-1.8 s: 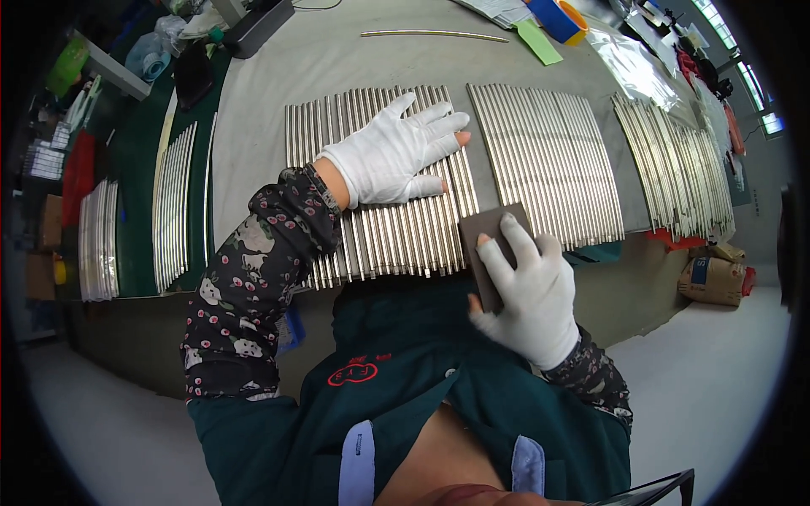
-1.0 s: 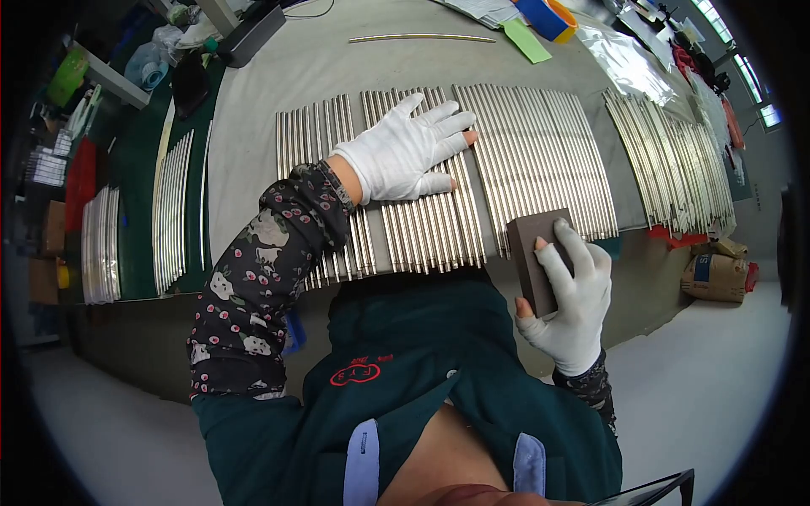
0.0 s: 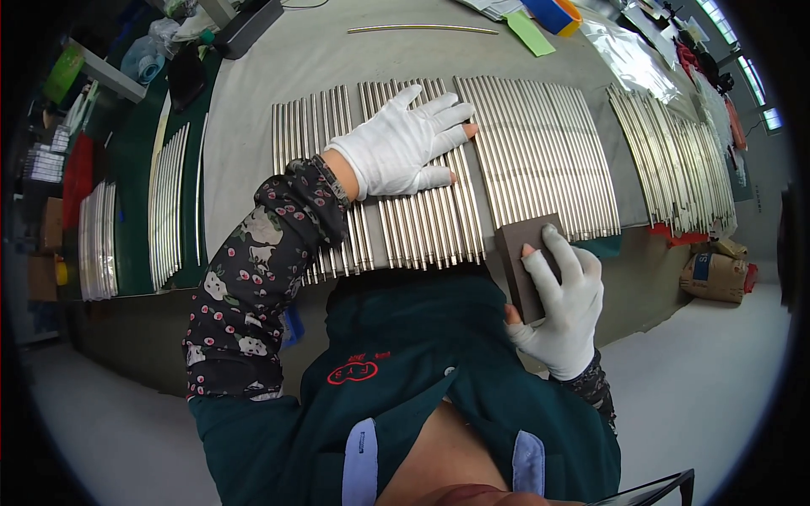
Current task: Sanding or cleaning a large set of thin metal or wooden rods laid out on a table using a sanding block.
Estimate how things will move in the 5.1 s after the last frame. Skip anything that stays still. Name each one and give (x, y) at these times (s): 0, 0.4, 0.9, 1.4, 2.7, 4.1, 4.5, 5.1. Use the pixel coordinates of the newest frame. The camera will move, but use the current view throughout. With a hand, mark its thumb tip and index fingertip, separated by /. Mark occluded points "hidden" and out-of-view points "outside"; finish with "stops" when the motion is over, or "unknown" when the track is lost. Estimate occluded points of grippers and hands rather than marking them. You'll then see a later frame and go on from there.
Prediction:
dark brown sanding block: (529, 259) (507, 231) (576, 225) (574, 225) (623, 210) (626, 105) stops
row of thin shiny metal rods: (424, 209) (423, 202) (413, 180) hidden (386, 151) (425, 169) (454, 165) (447, 160)
left hand: (446, 176)/(466, 125) (448, 168)/(469, 116) (394, 166)/(405, 102) unknown
right hand: (511, 307)/(528, 250) (495, 280)/(501, 219) (549, 264)/(579, 215) (548, 265)/(580, 211) (598, 238)/(633, 195) (551, 202)/(553, 140) (590, 180)/(597, 128) (522, 267)/(524, 193)

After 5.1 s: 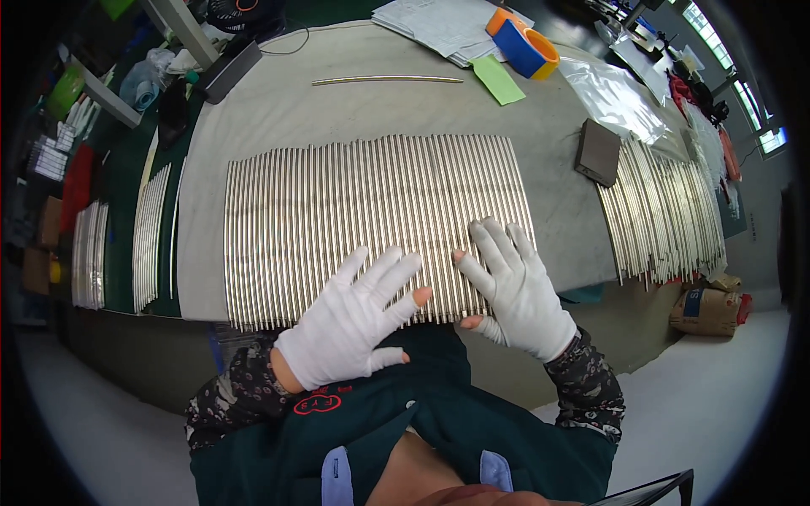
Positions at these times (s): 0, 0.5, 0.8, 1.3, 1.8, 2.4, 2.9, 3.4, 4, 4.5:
row of thin shiny metal rods: (382, 221) (388, 220) (390, 222) (388, 225) (385, 223) (384, 217) (380, 218) (345, 218) (340, 215) (342, 237)
left hand: (413, 366)/(431, 290) (451, 352)/(471, 287) (455, 352)/(478, 292) (458, 355)/(491, 302) (388, 349)/(406, 292) (398, 346)/(402, 268) (403, 337)/(413, 278) (369, 342)/(370, 274) (288, 330)/(280, 253) (231, 304)/(219, 215)
right hand: (454, 329)/(464, 254) (485, 318)/(500, 241) (486, 319)/(501, 241) (486, 316)/(502, 238) (498, 314)/(511, 234) (523, 281)/(534, 214) (525, 277)/(537, 213) (486, 290)/(497, 215) (344, 337)/(350, 254) (494, 257)/(524, 187)

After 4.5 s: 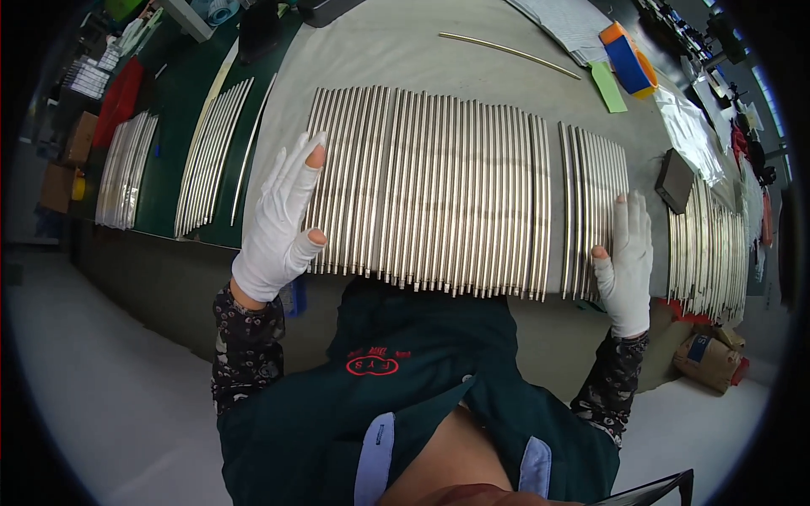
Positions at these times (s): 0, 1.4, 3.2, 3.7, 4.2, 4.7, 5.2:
dark brown sanding block: (675, 181) (675, 181) (692, 150) (585, 207) (348, 307) (341, 313) (344, 300)
row of thin shiny metal rods: (468, 196) (452, 200) hidden (447, 190) (447, 190) (451, 191) (455, 192)
left hand: (328, 244)/(322, 140) (342, 204)/(338, 126) unknown
right hand: (588, 252)/(622, 195) (413, 352)/(392, 333) (677, 169)/(704, 157) (565, 233)/(588, 181) (381, 321)/(351, 314) (366, 326)/(340, 313) (381, 321)/(352, 307)

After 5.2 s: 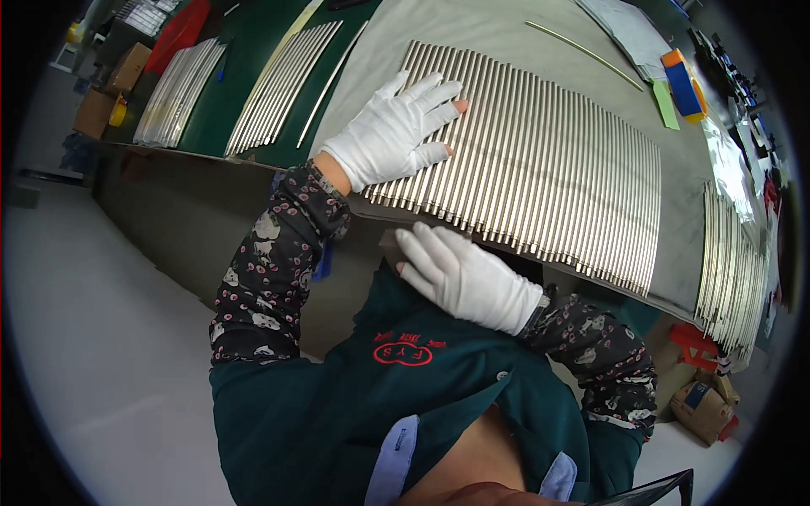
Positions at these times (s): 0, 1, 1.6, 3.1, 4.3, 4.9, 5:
dark brown sanding block: (395, 248) (519, 277) (561, 279) (604, 298) (698, 221) stops
row of thin shiny metal rods: (525, 162) (539, 168) (545, 172) (555, 171) (559, 180) (551, 179) (545, 179)
left hand: (453, 155)/(461, 101) (438, 153)/(449, 98) (426, 148)/(440, 94) unknown
right hand: (429, 278)/(403, 256) (521, 302)/(513, 288) (549, 307)/(542, 299) (595, 316)/(600, 312) (637, 298)/(645, 252) (629, 301)/(638, 265) (627, 300)/(638, 264)

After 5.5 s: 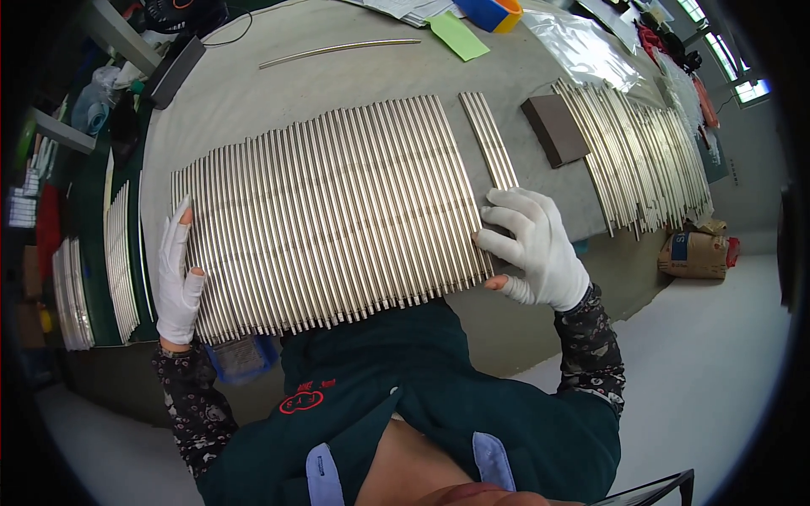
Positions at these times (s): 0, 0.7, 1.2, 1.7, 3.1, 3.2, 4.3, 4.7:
row of thin shiny metal rods: (329, 219) (317, 222) (305, 224) (294, 229) (285, 231) (284, 232) (256, 240) (249, 240)
right hand: (485, 292)/(490, 240) (468, 310)/(471, 252) (454, 315)/(459, 260) (439, 319)/(436, 262) (405, 332)/(392, 271) (404, 331)/(391, 271) (381, 331)/(348, 281) (368, 331)/(333, 281)

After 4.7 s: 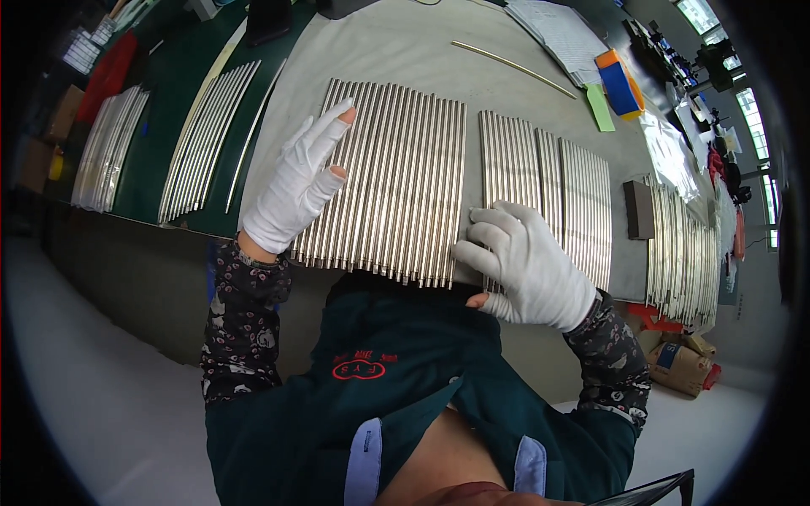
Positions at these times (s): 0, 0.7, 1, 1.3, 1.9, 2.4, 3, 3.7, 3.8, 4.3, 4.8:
row of thin shiny metal rods: (411, 185) (402, 185) (394, 181) (393, 179) (453, 153) (453, 152) (445, 156) (448, 155) (443, 152) (478, 162) (434, 174)
left hand: (348, 173)/(351, 107) (339, 165)/(342, 102) (338, 163)/(338, 99) (334, 163)/(341, 98) (322, 153)/(325, 93) stops
right hand: (474, 309)/(468, 254) (456, 299)/(447, 248) (445, 292)/(434, 240) (442, 290)/(430, 238) (418, 278)/(400, 224) (398, 267)/(384, 212) (376, 257)/(360, 203) (354, 257)/(336, 202) (353, 259)/(337, 200) (424, 289)/(415, 211) (360, 283)/(348, 201)

